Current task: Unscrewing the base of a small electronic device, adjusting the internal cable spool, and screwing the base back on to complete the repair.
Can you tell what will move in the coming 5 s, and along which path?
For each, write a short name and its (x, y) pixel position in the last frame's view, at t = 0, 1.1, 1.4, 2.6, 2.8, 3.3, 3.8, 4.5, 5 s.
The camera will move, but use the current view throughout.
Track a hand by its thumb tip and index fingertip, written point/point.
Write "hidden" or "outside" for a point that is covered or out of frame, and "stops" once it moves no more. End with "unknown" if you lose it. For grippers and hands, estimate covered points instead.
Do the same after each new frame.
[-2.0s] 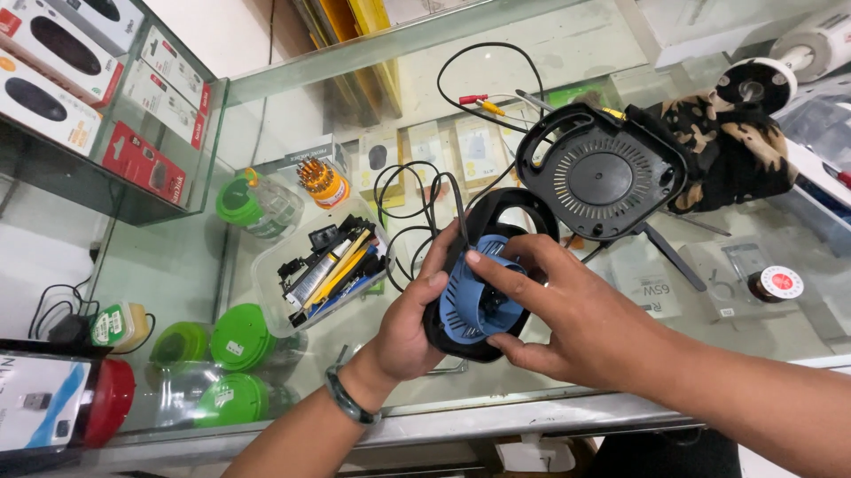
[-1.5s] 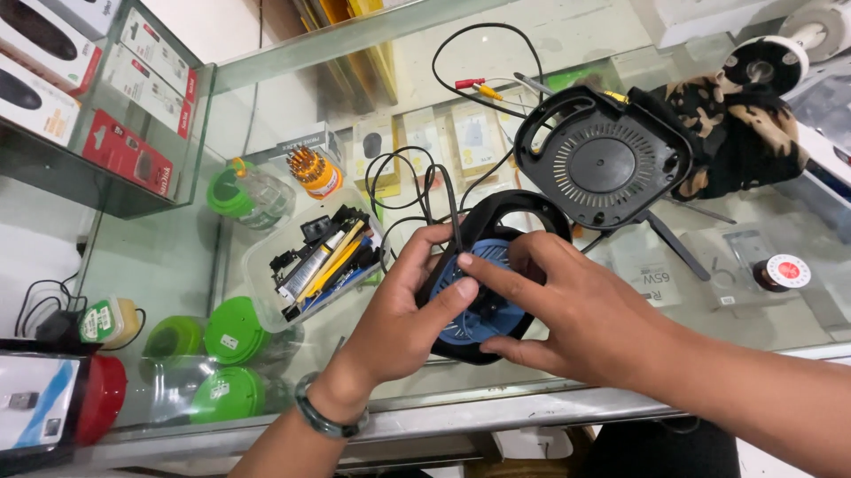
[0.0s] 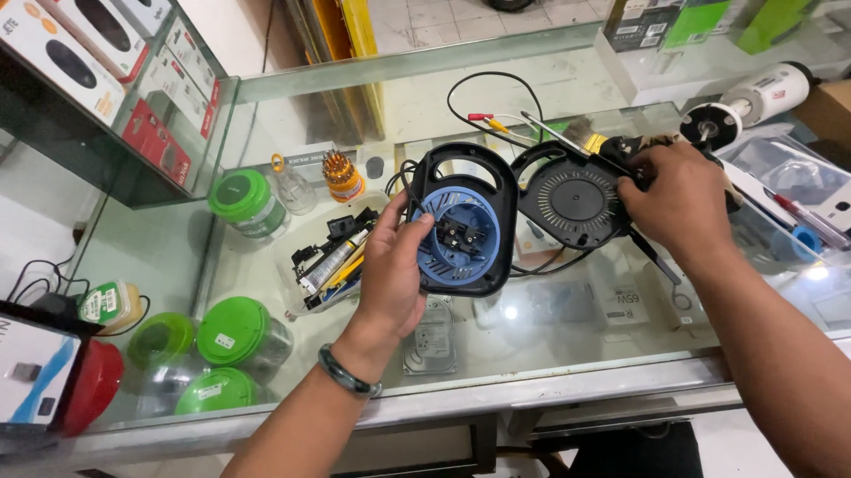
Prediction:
black cable reel housing: (460, 219) (471, 214) (462, 213) (480, 212) (486, 213) (474, 221) (447, 222) (471, 217) (481, 217)
blue cable spool: (456, 236) (463, 234) (455, 230) (486, 234) (492, 231) (473, 240) (443, 234) (471, 234) (484, 237)
black vented base cover: (574, 195) (555, 212) (593, 142) (523, 221) (526, 221) (516, 227) (502, 227) (620, 188) (620, 227)
left hand: (425, 217)/(408, 187) (428, 221)/(420, 186) (422, 218)/(410, 184) (466, 232)/(446, 188) (472, 234)/(449, 187) (457, 231)/(440, 196) (449, 226)/(440, 196) (423, 220)/(417, 191) (435, 226)/(425, 190)
right hand: (625, 181)/(634, 164) (565, 231)/(543, 223) (620, 193)/(598, 156) (533, 267)/(539, 175) (528, 277)/(537, 172) (535, 230)/(539, 188) (559, 203)/(560, 177) (660, 147)/(650, 127) (534, 267)/(542, 204)

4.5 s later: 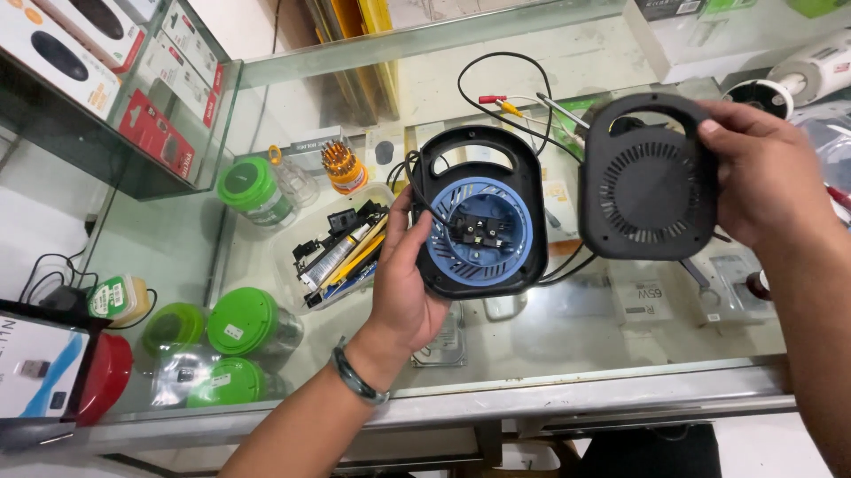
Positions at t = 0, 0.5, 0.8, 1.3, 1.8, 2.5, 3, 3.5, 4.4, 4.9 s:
black cable reel housing: (479, 212) (489, 213) (506, 230) (500, 252) (496, 250) (490, 267) (479, 263) (466, 252) (435, 238) (438, 240)
blue cable spool: (479, 231) (492, 234) (510, 248) (506, 267) (502, 266) (498, 282) (485, 278) (473, 265) (446, 253) (448, 253)
black vented base cover: (648, 178) (645, 227) (645, 227) (645, 227) (645, 227) (645, 227) (645, 227) (615, 231) (593, 254) (614, 181)
left hand: (426, 217)/(421, 183) (438, 224)/(429, 182) (455, 251)/(450, 196) (435, 247)/(474, 210) (421, 234)/(474, 203) (385, 247)/(493, 209) (375, 232)/(476, 195) (359, 228)/(448, 181) (332, 218)/(418, 166) (338, 216)/(419, 170)
right hand: (697, 132)/(686, 109) (545, 271)/(557, 201) (508, 304)/(539, 211) (517, 318)/(524, 225) (517, 318)/(523, 225) (510, 340)/(511, 245) (564, 258)/(563, 181) (585, 268)/(616, 190) (553, 281)/(579, 206) (565, 225)/(591, 110)

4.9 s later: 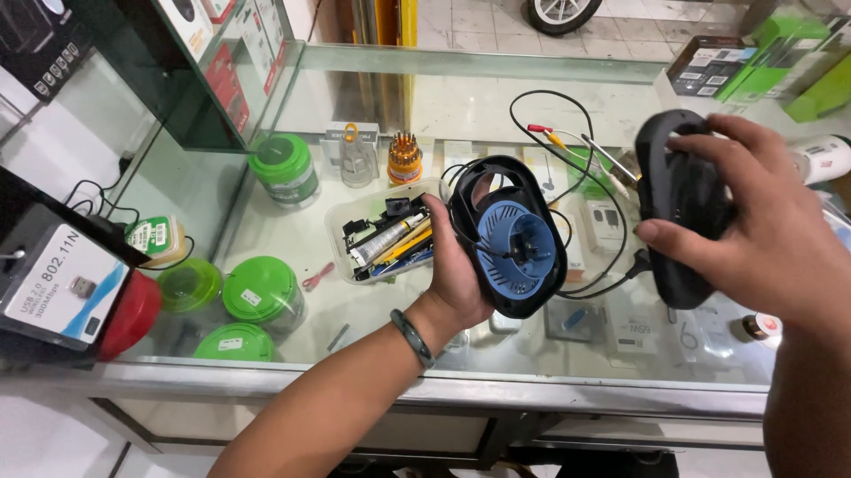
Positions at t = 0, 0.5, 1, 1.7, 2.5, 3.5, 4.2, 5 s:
black cable reel housing: (507, 236) (481, 235) (482, 237) (481, 239) (487, 243) (494, 244) (511, 238) (518, 215)
blue cable spool: (515, 250) (496, 244) hidden hidden hidden hidden hidden hidden
black vented base cover: (682, 208) (535, 238) (526, 242) (521, 242) (508, 243) (516, 241) (523, 243) (532, 216)
left hand: (422, 198)/(498, 173) (433, 201)/(528, 182) (445, 205)/(537, 187) (441, 204)/(540, 190) (438, 197)/(526, 187) (473, 205)/(534, 189) (476, 226)/(509, 182) (516, 219)/(508, 176)
right hand: (638, 237)/(669, 149) (508, 275)/(530, 186) (498, 279)/(521, 191) (505, 265)/(520, 189) (515, 233)/(515, 187) (508, 270)/(525, 195) (551, 213)/(541, 212) (584, 186)/(545, 197)

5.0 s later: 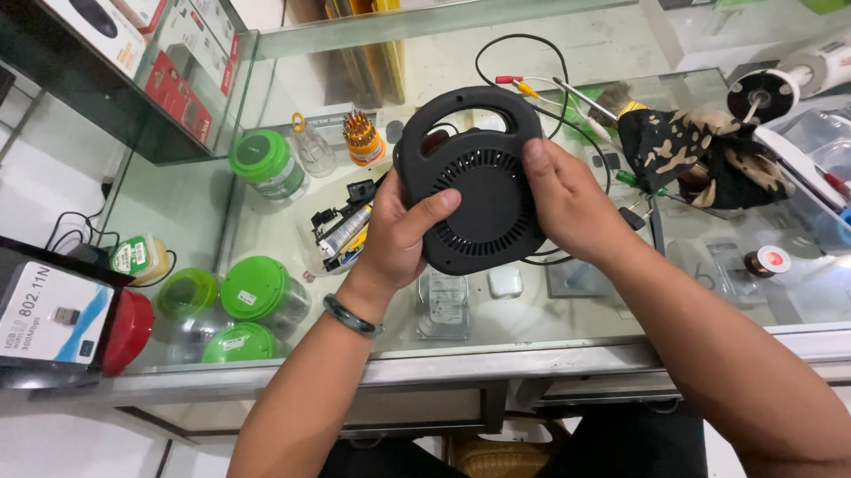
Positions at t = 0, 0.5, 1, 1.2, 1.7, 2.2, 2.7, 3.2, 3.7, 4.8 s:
black cable reel housing: (465, 183) (481, 163) (448, 141) (444, 154) (457, 161) (466, 183) (479, 186) (475, 197) (473, 209) (469, 193)
black vented base cover: (473, 183) (484, 165) (441, 144) (435, 158) (455, 167) (468, 189) (482, 192) (476, 203) (476, 215) (474, 197)
left hand: (457, 189)/(446, 143) (467, 188)/(458, 150) (420, 179)/(422, 141) (388, 163)/(426, 135) (430, 176)/(440, 145) (465, 192)/(460, 162) (482, 202)/(471, 163) (466, 194)/(459, 153) (463, 188)/(446, 152) (479, 198)/(447, 149)
right hand: (531, 141)/(500, 158) (545, 122)/(514, 148) (492, 200)/(528, 216) (486, 219)/(526, 231) (503, 188)/(534, 210) (520, 157)/(526, 190) (540, 148)/(522, 184) (518, 154)/(516, 177) (512, 157)/(515, 185) (622, 153)/(632, 168)

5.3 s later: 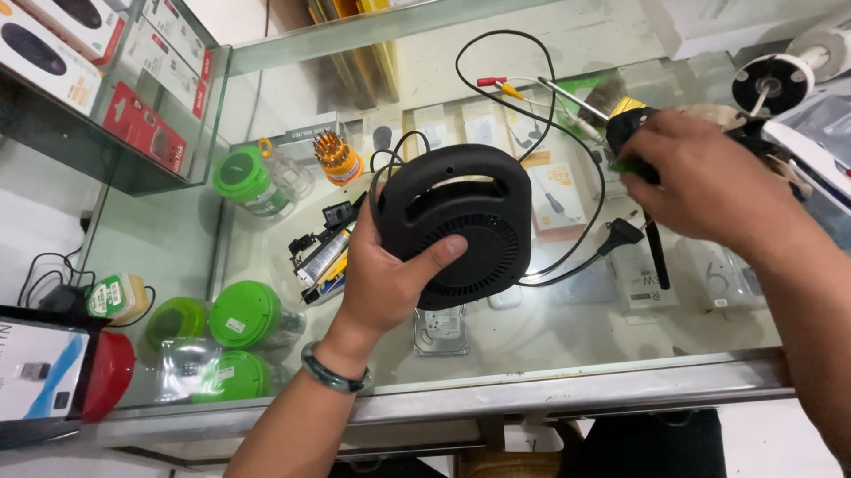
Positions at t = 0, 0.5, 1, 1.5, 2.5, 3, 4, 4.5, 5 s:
black cable reel housing: (452, 226) (460, 227) (483, 229) (481, 228) (518, 266) (502, 263) (499, 253) (488, 244) (486, 238)
black vented base cover: (457, 231) (465, 232) (491, 234) (490, 234) (534, 273) (516, 269) (515, 259) (501, 248) (500, 243)
green-handled screwdriver: (638, 169) (695, 154) (595, 246) (571, 233) (598, 278) (590, 267) (576, 245) (557, 236) (564, 234)
left hand: (457, 240)/(424, 183) (468, 239)/(429, 187) (494, 250)/(452, 192) (498, 249)/(450, 180) (523, 296)/(506, 247) (502, 292)/(488, 245) (500, 293)/(492, 223) (486, 280)/(475, 215) (489, 285)/(464, 214)
right hand: (629, 180)/(633, 162) (729, 136)/(778, 130) (647, 297)/(662, 274) (598, 268)/(618, 257) (637, 281)/(620, 346) (608, 291)/(634, 306) (600, 273)/(597, 255) (566, 255)/(564, 264) (574, 243)/(556, 262)

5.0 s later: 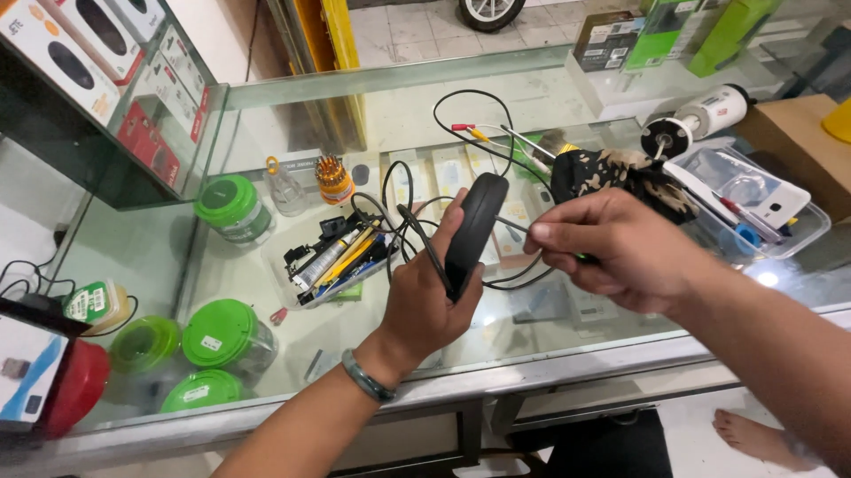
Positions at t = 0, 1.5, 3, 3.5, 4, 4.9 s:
black cable reel housing: (473, 232) (466, 239) (461, 248) (458, 249) (439, 241) (429, 233)
black vented base cover: (484, 236) (476, 243) (479, 254) (476, 254) (453, 243) (437, 237)
green-handled screwdriver: (529, 234) (517, 231) (525, 244) (512, 236) (488, 222) (574, 141)
left hand: (475, 273)/(459, 211) (469, 270)/(452, 212) (476, 289)/(454, 207) (472, 288)/(444, 210) (456, 280)/(428, 200) (414, 257)/(387, 168)
right hand: (538, 237)/(525, 253) (520, 228)/(523, 244) (548, 243)/(571, 251) (520, 234)/(528, 265) (504, 226)/(526, 240) (575, 150)/(572, 132)

